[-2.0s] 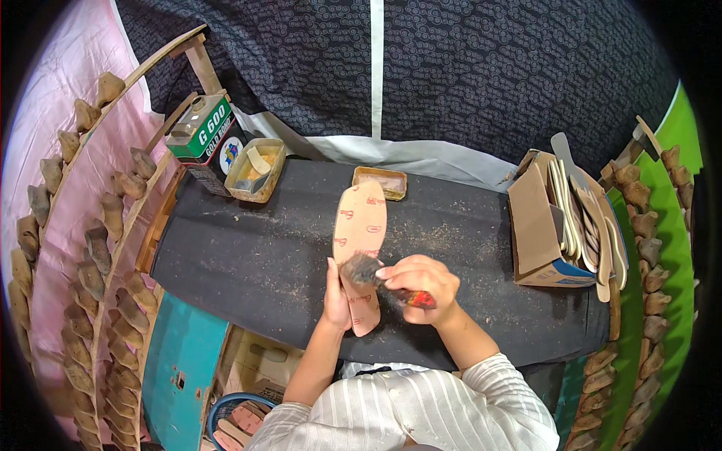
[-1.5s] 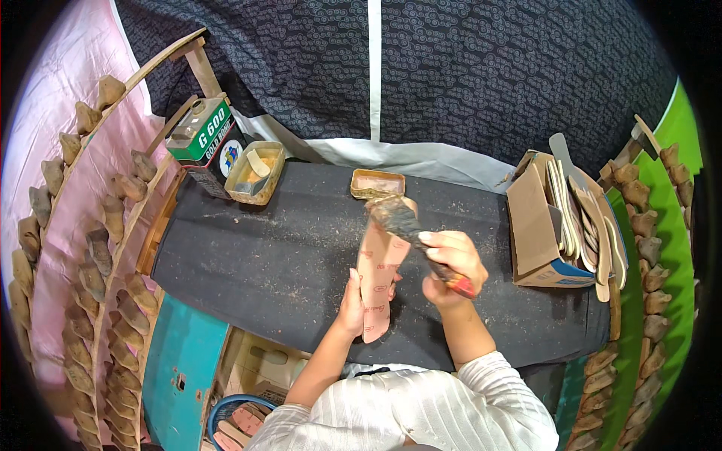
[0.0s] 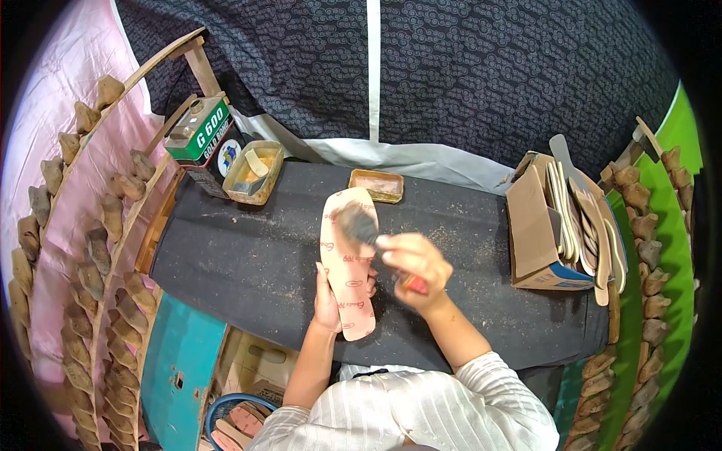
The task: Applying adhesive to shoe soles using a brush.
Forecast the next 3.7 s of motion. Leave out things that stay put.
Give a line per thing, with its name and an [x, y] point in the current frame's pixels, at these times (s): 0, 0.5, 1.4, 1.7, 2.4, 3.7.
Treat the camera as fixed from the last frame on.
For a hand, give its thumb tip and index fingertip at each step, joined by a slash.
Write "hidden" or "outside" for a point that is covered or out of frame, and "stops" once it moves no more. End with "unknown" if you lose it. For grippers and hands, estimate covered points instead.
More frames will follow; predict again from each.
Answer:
pink insole with red print: [349, 262] [350, 259] [308, 237] [331, 245] [317, 241] [330, 246]
red-handled glue brush: [381, 250] [375, 239] [362, 323] [360, 298] [362, 283] [372, 240]
left hand: [313, 261]/[361, 255] [314, 256]/[363, 250] [273, 249]/[324, 234] [292, 255]/[349, 248] [285, 252]/[327, 234] [296, 253]/[347, 243]
right hand: [380, 268]/[386, 255] [371, 265]/[376, 251] [367, 330]/[363, 324] [363, 311]/[361, 302] [375, 290]/[368, 283] [384, 249]/[378, 237]

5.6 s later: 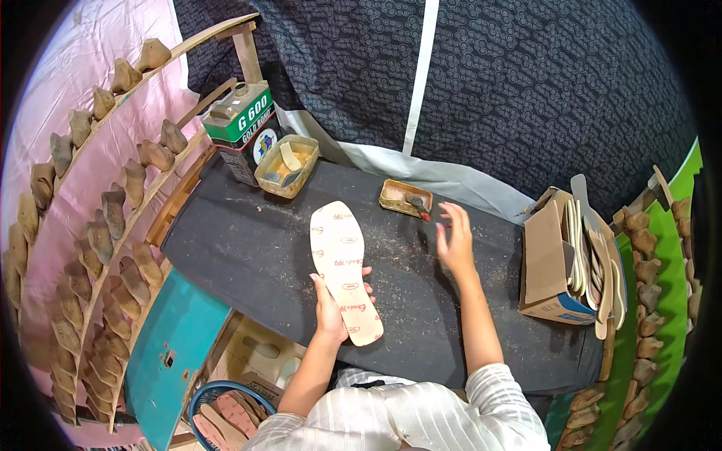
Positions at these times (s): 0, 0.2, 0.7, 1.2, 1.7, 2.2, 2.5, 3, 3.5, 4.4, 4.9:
pink insole with red print: [343, 271] [345, 280] [335, 322] [313, 377] [286, 431] outside outside [256, 431] [264, 430] [245, 444] [247, 444]
left hand: [309, 274]/[354, 261] [308, 288]/[356, 278] [315, 375]/[304, 346] [313, 441]/[304, 426] outside outside outside outside [245, 449]/[233, 449] outside outside
right hand: [439, 226]/[438, 208] [415, 262]/[419, 245] [333, 347]/[329, 334] [307, 421]/[301, 410] outside outside outside [269, 445]/[252, 433] [274, 438]/[259, 426] outside outside

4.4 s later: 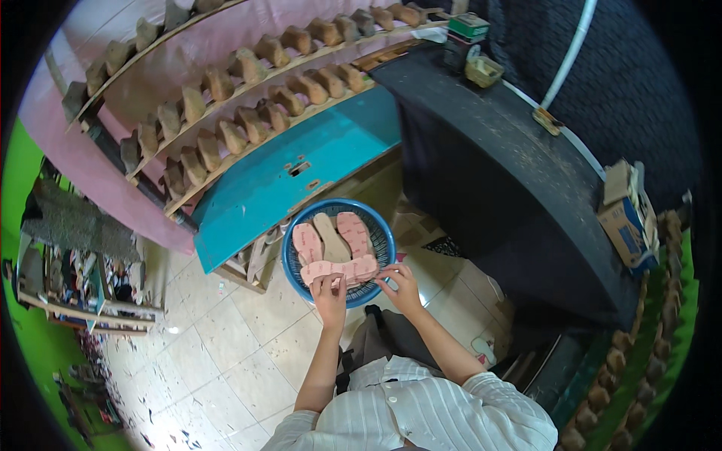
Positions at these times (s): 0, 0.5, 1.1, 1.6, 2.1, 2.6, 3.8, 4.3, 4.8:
tan insole with dark markings: hidden hidden hidden [659, 242] [662, 238] [640, 215] [535, 124] [522, 109] [523, 108]
left hand: [342, 280]/[339, 278] [434, 306]/[430, 304] [566, 286]/[567, 280] [608, 257]/[610, 252] [618, 223]/[619, 221] [623, 211]/[621, 212] [518, 133]/[528, 136] [509, 110]/[520, 114] [509, 109]/[521, 114]
right hand: [379, 283]/[381, 277] [488, 314]/[493, 313] [589, 306]/[594, 306] [641, 261]/[649, 257] [651, 255]/[659, 249] [625, 253]/[630, 246] [534, 176]/[536, 161] [562, 152]/[566, 140] [550, 130]/[552, 123]

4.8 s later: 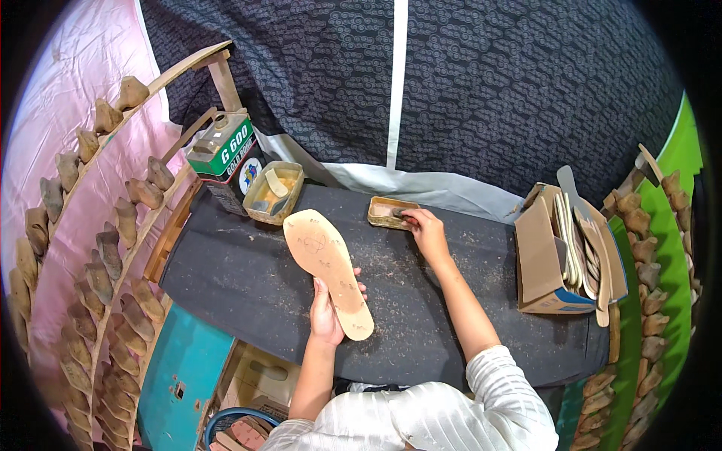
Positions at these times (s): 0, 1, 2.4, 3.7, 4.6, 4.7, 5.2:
red-handled glue brush: [405, 215] [408, 198] [394, 256] [418, 246] [432, 238] [419, 241] [411, 244]
tan insole with dark markings: [331, 271] [333, 267] [375, 273] [377, 274] [374, 278] [378, 276] [365, 272]
left hand: [313, 278]/[340, 261] [324, 277]/[342, 263] [361, 280]/[374, 263] [363, 285]/[375, 266] [357, 286]/[371, 269] [358, 286]/[374, 268] [348, 284]/[361, 267]
right hand: [407, 222]/[405, 210] [420, 208]/[414, 197] [394, 279]/[395, 260] [421, 264]/[419, 253] [438, 253]/[437, 239] [428, 255]/[429, 244] [423, 260]/[421, 249]

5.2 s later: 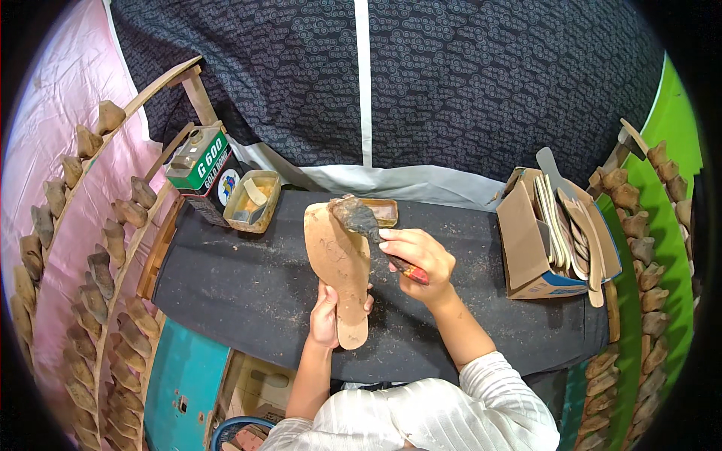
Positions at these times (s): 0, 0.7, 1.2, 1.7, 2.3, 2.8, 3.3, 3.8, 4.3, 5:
red-handled glue brush: [380, 240] [377, 280] [370, 285] [367, 321] [378, 322] [380, 328] [387, 318] [378, 328] [389, 307] [392, 271]
tan insole with dark markings: [342, 272] [315, 260] [297, 253] [291, 247] [277, 252] [281, 256] [294, 257] [303, 253] [320, 263] [341, 269]
left hand: [327, 285]/[340, 267] [306, 275]/[317, 256] [290, 271]/[298, 247] [277, 262]/[296, 235] [266, 265]/[275, 239] [266, 269]/[285, 242] [279, 271]/[303, 246] [286, 268]/[308, 243] [304, 278]/[314, 255] [326, 282]/[334, 260]
right hand: [397, 256]/[391, 245] [385, 291]/[377, 281] [381, 297]/[374, 287] [376, 332]/[371, 322] [391, 332]/[379, 325] [390, 338]/[382, 331] [397, 328]/[389, 322] [391, 340]/[381, 333] [400, 322]/[391, 312] [401, 289]/[393, 277]

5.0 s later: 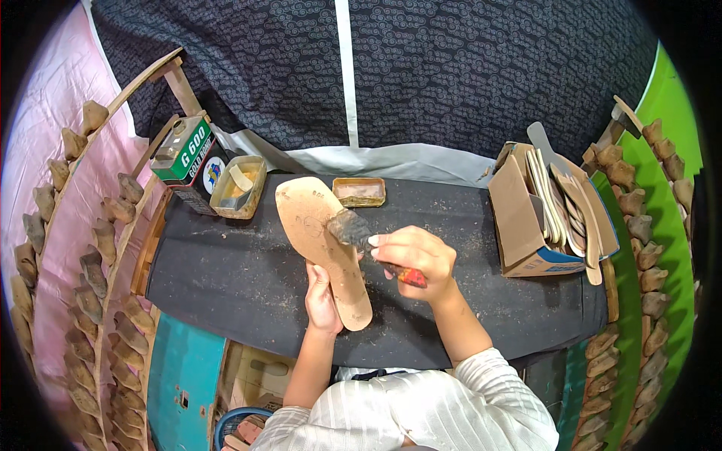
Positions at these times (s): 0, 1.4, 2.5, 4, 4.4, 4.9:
red-handled glue brush: [377, 248] [391, 217] [373, 259] [363, 196] stops
tan insole with dark markings: [327, 249] [358, 254] [313, 250] [329, 275] [319, 346] [309, 443]
left hand: [311, 263]/[319, 240] [339, 271]/[349, 247] [299, 262]/[303, 239] [316, 291]/[316, 267] [332, 383]/[319, 360] outside/[317, 450]
right hand: [388, 267]/[378, 254] [396, 236]/[393, 218] [383, 271]/[374, 261] [347, 279]/[346, 258] [332, 351]/[329, 334] outside/[315, 436]

